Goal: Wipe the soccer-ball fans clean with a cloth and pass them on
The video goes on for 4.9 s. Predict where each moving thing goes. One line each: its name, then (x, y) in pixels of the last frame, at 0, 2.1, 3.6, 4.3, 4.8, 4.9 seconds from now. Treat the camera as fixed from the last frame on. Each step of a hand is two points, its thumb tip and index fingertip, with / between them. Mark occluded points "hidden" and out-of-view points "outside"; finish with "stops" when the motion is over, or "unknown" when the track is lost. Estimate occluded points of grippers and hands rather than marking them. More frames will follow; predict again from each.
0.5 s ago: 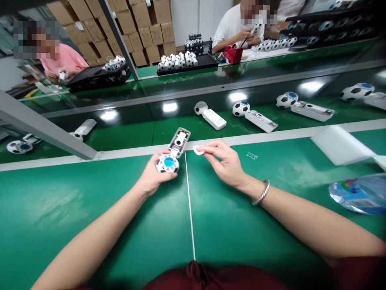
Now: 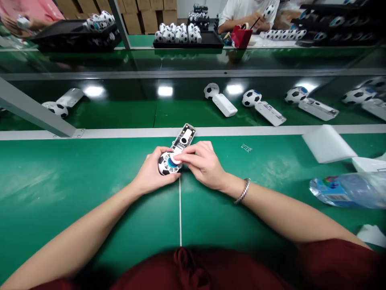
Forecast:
small white cloth: (176, 158) (195, 137) (193, 146) (192, 144) (175, 158) (186, 147)
soccer-ball fan: (177, 151) (338, 89) stops
soccer-ball fan: (63, 103) (118, 96) (193, 167) stops
left hand: (177, 174)/(170, 153) (126, 116)/(119, 107) (183, 179)/(175, 158) stops
right hand: (184, 160)/(175, 158) (201, 140)/(194, 139) (203, 148)/(192, 146) (200, 147)/(190, 145) (184, 160)/(175, 160) (194, 149)/(183, 149)

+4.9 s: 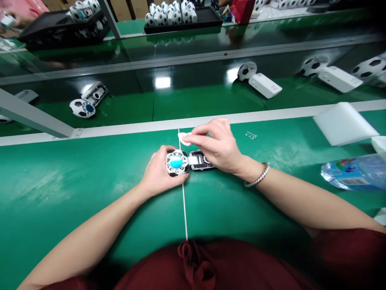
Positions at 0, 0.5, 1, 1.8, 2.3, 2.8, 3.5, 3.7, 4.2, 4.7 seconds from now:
small white cloth: (185, 139) (176, 161) (198, 126) (203, 118) (201, 116) (186, 143) (181, 147) (197, 122) stops
soccer-ball fan: (191, 162) (189, 160) (194, 159) (201, 80) (299, 72) stops
soccer-ball fan: (88, 100) (88, 100) (88, 100) (88, 100) (138, 92) (196, 139) (201, 145) (203, 146) (195, 141) (181, 103)
left hand: (185, 174)/(175, 152) (185, 173)/(175, 152) (186, 172)/(177, 148) (168, 99)/(179, 79) (140, 123)/(139, 108) (177, 167)/(181, 145) (182, 169)/(183, 147) (173, 170)/(181, 148) (172, 166)/(174, 144) (166, 99)/(171, 79)
right hand: (193, 140)/(182, 141) (185, 160)/(178, 162) (207, 129)/(195, 127) (214, 122)/(204, 118) (210, 120)/(201, 118) (193, 145)/(185, 145) (190, 147)/(182, 150) (205, 128)/(196, 128) (203, 130)/(193, 128) (205, 128)/(196, 127)

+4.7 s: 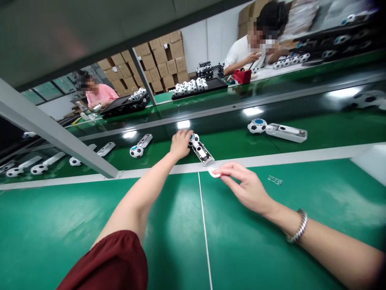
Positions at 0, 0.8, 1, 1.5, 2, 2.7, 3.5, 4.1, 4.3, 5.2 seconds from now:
small white cloth: (214, 172) (210, 179) (204, 186) (195, 207) (207, 185) (204, 185) (211, 171) (207, 179) (202, 192) (207, 179)
soccer-ball fan: (200, 150) (267, 142) stops
soccer-ball fan: (141, 146) (192, 186) (202, 199) (206, 196) (206, 198) (207, 196) (232, 144) stops
soccer-ball fan: (103, 151) (103, 151) (103, 151) (103, 151) (103, 151) (103, 151) (103, 151) (199, 190) (204, 198) (207, 197)
left hand: (188, 145)/(192, 131) (188, 203)/(183, 183) (199, 212)/(197, 192) (201, 213)/(199, 193) (201, 213)/(199, 192) (198, 212)/(196, 190) (162, 144)/(152, 133) (196, 203)/(187, 183) (203, 211)/(195, 188) (202, 211)/(196, 189)
right hand: (222, 175)/(214, 174) (215, 182)/(208, 181) (213, 189)/(203, 187) (203, 205)/(196, 206) (215, 186)/(206, 185) (211, 187)/(203, 185) (216, 174)/(209, 173) (212, 182)/(206, 179) (209, 194)/(201, 192) (215, 183)/(206, 180)

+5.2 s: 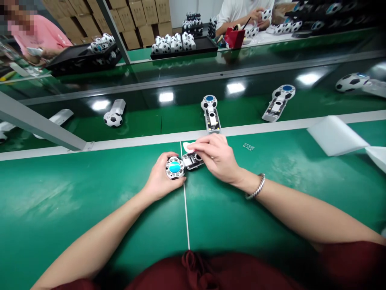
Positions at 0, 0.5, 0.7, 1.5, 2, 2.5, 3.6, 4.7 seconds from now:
small white cloth: (189, 147) (191, 146) (191, 144) (181, 161) (174, 170) (189, 146) (190, 147) (177, 172)
soccer-ball fan: (188, 162) (185, 116) (282, 93) stops
soccer-ball fan: (115, 114) (115, 114) (115, 114) (182, 158) (186, 158) (179, 152) (211, 107) (211, 107)
soccer-ball fan: (54, 122) (54, 122) (54, 122) (54, 122) (54, 122) (54, 122) (112, 114) (177, 158)
left hand: (182, 178)/(176, 159) (170, 120)/(180, 104) (152, 118)/(146, 96) (166, 155)/(179, 160) (168, 156)/(179, 161) (167, 165)/(158, 151) (114, 131)/(118, 125) (179, 182)/(172, 161)
right hand: (197, 151)/(188, 149) (199, 149)/(191, 147) (198, 148)/(191, 146) (188, 164)/(180, 162) (183, 169)/(175, 170) (197, 149)/(188, 147) (197, 150)/(189, 148) (184, 173)/(177, 174)

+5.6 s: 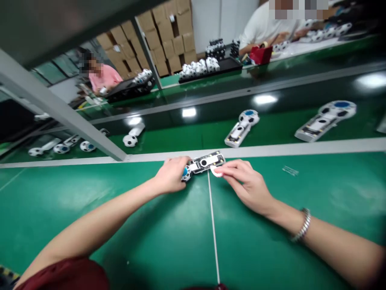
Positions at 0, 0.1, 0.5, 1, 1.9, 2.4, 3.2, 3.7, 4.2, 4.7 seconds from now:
small white cloth: (217, 171) (214, 170) (217, 168) (216, 168) (203, 186) (214, 172) (206, 191) (210, 184) (210, 180) (215, 173)
soccer-ball fan: (200, 165) (198, 155) (325, 123) stops
soccer-ball fan: (134, 135) (134, 135) (134, 135) (152, 136) (207, 181) (212, 181) (217, 188) (194, 154) (215, 131) (215, 131)
soccer-ball fan: (92, 142) (92, 142) (92, 142) (92, 142) (92, 142) (92, 142) (92, 142) (92, 142) (141, 132) (186, 161)
left hand: (183, 180)/(192, 163) (182, 155)/(192, 147) (170, 137)/(179, 124) (156, 150)/(152, 139) (204, 205)/(195, 183) (199, 204)/(195, 181) (201, 206)/(199, 184) (189, 140)/(197, 137) (147, 146)/(148, 131) (182, 180)/(183, 160)
right hand: (224, 174)/(214, 172) (222, 175)/(214, 172) (225, 172)/(217, 169) (224, 171)/(215, 169) (210, 189)/(202, 189) (220, 175)/(212, 173) (212, 191)/(203, 192) (224, 189)/(210, 185) (220, 182)/(209, 180) (222, 177)/(214, 175)

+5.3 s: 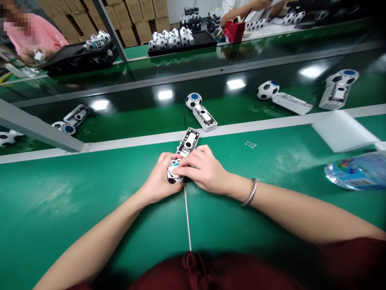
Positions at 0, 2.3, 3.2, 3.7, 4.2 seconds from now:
small white cloth: (174, 172) (190, 142) (190, 146) (181, 165) (189, 147)
soccer-ball fan: (183, 155) (243, 87) stops
soccer-ball fan: (71, 120) (162, 136) (188, 161) (194, 160) (190, 162)
left hand: (180, 181)/(182, 161) (178, 139)/(188, 141) (189, 180)/(179, 146) stops
right hand: (182, 171)/(174, 172) (194, 146)/(189, 145) (199, 150)/(189, 148) (188, 166)/(181, 166) (200, 150)/(190, 149)

